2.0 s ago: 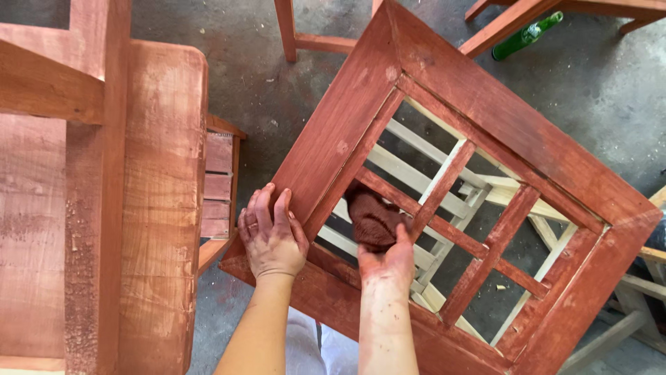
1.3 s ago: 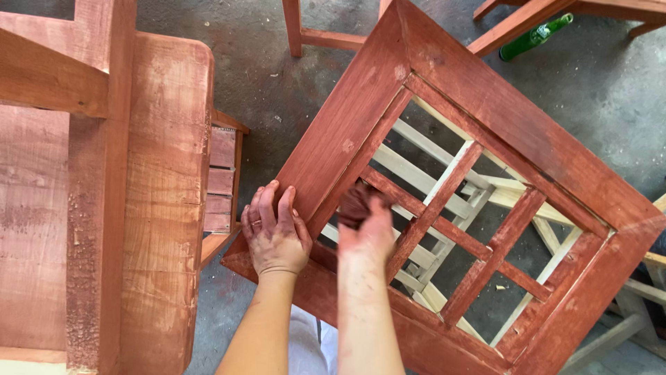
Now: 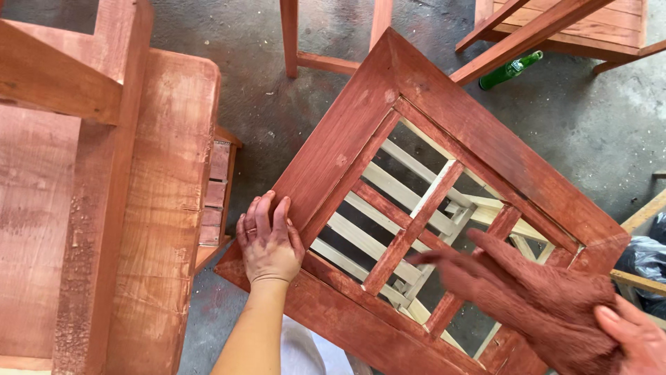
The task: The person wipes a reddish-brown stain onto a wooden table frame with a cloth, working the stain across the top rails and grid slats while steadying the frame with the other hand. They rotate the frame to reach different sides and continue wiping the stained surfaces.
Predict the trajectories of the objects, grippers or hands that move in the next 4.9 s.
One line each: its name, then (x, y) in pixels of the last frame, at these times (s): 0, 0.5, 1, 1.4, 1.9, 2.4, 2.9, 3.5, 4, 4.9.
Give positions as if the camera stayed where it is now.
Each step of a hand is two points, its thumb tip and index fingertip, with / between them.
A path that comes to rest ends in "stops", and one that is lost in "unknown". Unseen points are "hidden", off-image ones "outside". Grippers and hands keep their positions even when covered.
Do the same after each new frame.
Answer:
brown staining cloth: (541, 302) (408, 214) (404, 216) (406, 238) (406, 236) (406, 235) (406, 224) (399, 230) (399, 241) (532, 215)
left hand: (289, 223)/(285, 198) (281, 226)/(279, 205) (337, 147)/(339, 124) (343, 145)/(343, 120) (343, 150)/(341, 125) (340, 152)/(339, 126) (341, 153)/(339, 127) (343, 150)/(341, 124) (348, 144)/(345, 118) (421, 159)/(419, 136)
right hand: (588, 286)/(553, 259) (381, 219)/(412, 197) (403, 222)/(413, 196) (380, 212)/(387, 194) (358, 213)/(355, 203) (355, 204)/(366, 196) (362, 205)/(368, 191) (366, 209)/(361, 196) (394, 228)/(390, 215) (537, 210)/(553, 173)

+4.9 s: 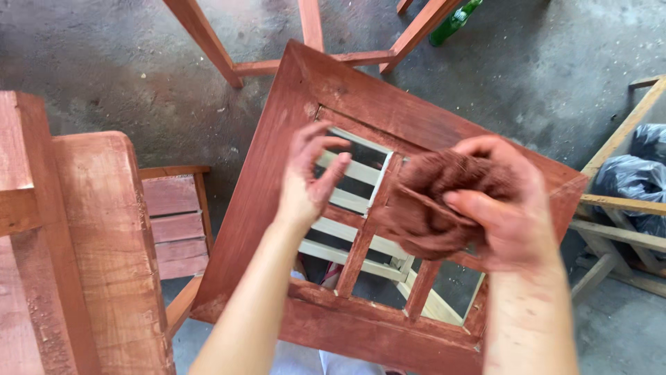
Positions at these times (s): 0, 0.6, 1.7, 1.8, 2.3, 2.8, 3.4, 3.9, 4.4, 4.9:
brown staining cloth: (442, 203) (356, 173) (368, 184) (374, 191) (311, 198) (309, 200) (309, 208) (360, 189) (367, 201) (350, 177)
left hand: (348, 160)/(342, 136) (373, 172)/(354, 168) (378, 178)/(379, 171) (378, 177)/(377, 162) (358, 219)/(353, 213) (350, 220)/(345, 216) (350, 229)/(347, 220) (349, 179)/(351, 155) (335, 185)/(342, 180) (335, 150)/(343, 149)
right hand: (445, 198)/(454, 158) (407, 164)/(403, 152) (384, 203)/(388, 196) (381, 201)/(390, 195) (388, 196)/(388, 198) (386, 197)/(387, 199) (386, 200)/(387, 202) (391, 189)/(391, 193) (400, 165)/(389, 166) (381, 149)/(370, 138)

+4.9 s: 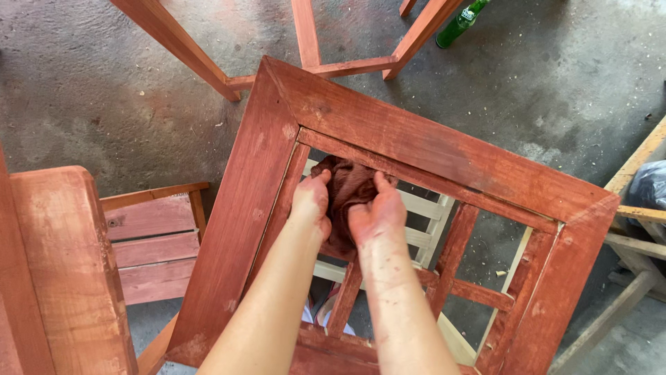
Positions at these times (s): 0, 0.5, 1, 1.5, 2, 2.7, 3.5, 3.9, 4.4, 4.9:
brown staining cloth: (346, 198) (345, 191) (334, 179) (354, 188) (324, 181) (346, 182) (311, 204) (300, 219) (301, 219) (313, 212)
left hand: (329, 168)/(338, 167) (338, 181)/(347, 168) (330, 179)/(340, 168) (311, 192)/(335, 178) (319, 183)/(338, 170) (338, 191)/(351, 187) (307, 216)/(299, 214) (266, 165)/(255, 138) (270, 169)/(268, 144) (271, 170)/(268, 144)
right hand: (378, 167)/(366, 155) (358, 179)/(367, 157) (345, 180)/(339, 164) (318, 175)/(310, 166) (339, 158)/(339, 146) (367, 152)/(361, 140) (314, 174)/(314, 153) (315, 174)/(317, 157) (315, 179)/(316, 163) (350, 175)/(353, 169)

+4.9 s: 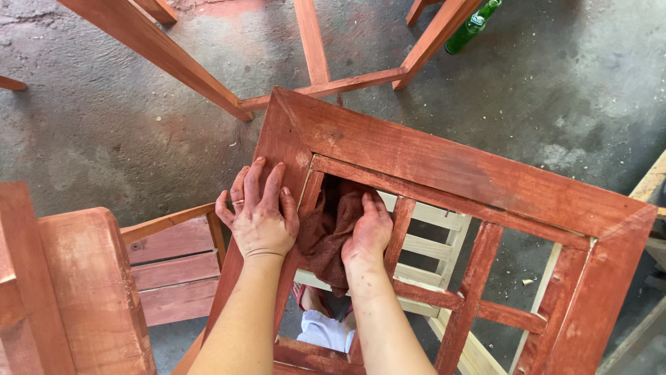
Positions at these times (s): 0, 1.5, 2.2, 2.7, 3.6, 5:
brown staining cloth: (329, 231) (334, 262) (330, 250) (331, 254) (326, 252) (408, 241)
right hand: (365, 192)/(367, 185) (329, 228)/(328, 219) (316, 235)/(330, 208) (319, 234)/(332, 202) (312, 270)/(315, 237) (416, 216)/(417, 210)

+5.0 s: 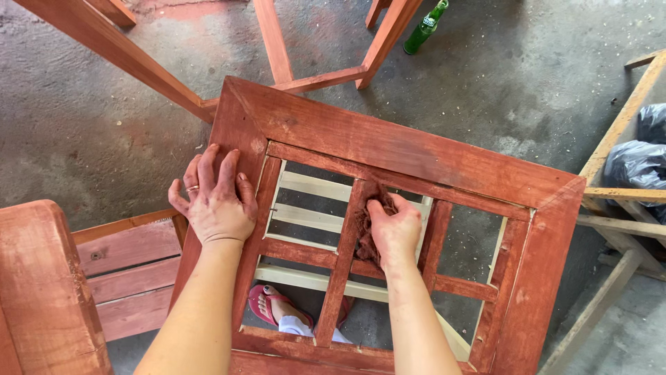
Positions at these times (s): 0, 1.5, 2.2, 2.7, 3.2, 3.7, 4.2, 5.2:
brown staining cloth: (369, 224) (364, 229) (359, 225) (370, 223) (364, 223) (367, 223) (380, 221) (399, 215)
left hand: (241, 180)/(236, 156) (320, 219)/(318, 206) (320, 219)/(318, 208) (320, 217)/(317, 207) (322, 217)/(318, 205) stops
right hand: (374, 200)/(377, 194) (367, 208)/(362, 204) (351, 212)/(354, 207) (390, 198)/(381, 199) (379, 199)/(374, 198) (385, 204)/(378, 202) (398, 208)/(387, 200) (403, 206)/(407, 198)

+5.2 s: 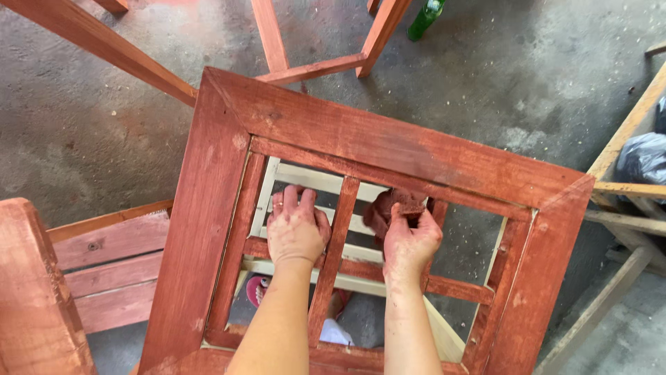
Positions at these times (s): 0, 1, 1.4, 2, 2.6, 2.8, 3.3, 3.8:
brown staining cloth: (393, 211) (392, 220) (374, 216) (371, 217) (368, 211) (388, 217) (392, 218) (382, 217)
right hand: (398, 202)/(402, 193) (409, 211)/(412, 203) (393, 206)/(393, 200) (394, 205)/(395, 197) (387, 192)/(383, 190) (405, 208)/(405, 206) (415, 209)/(414, 200) (406, 206)/(406, 200)

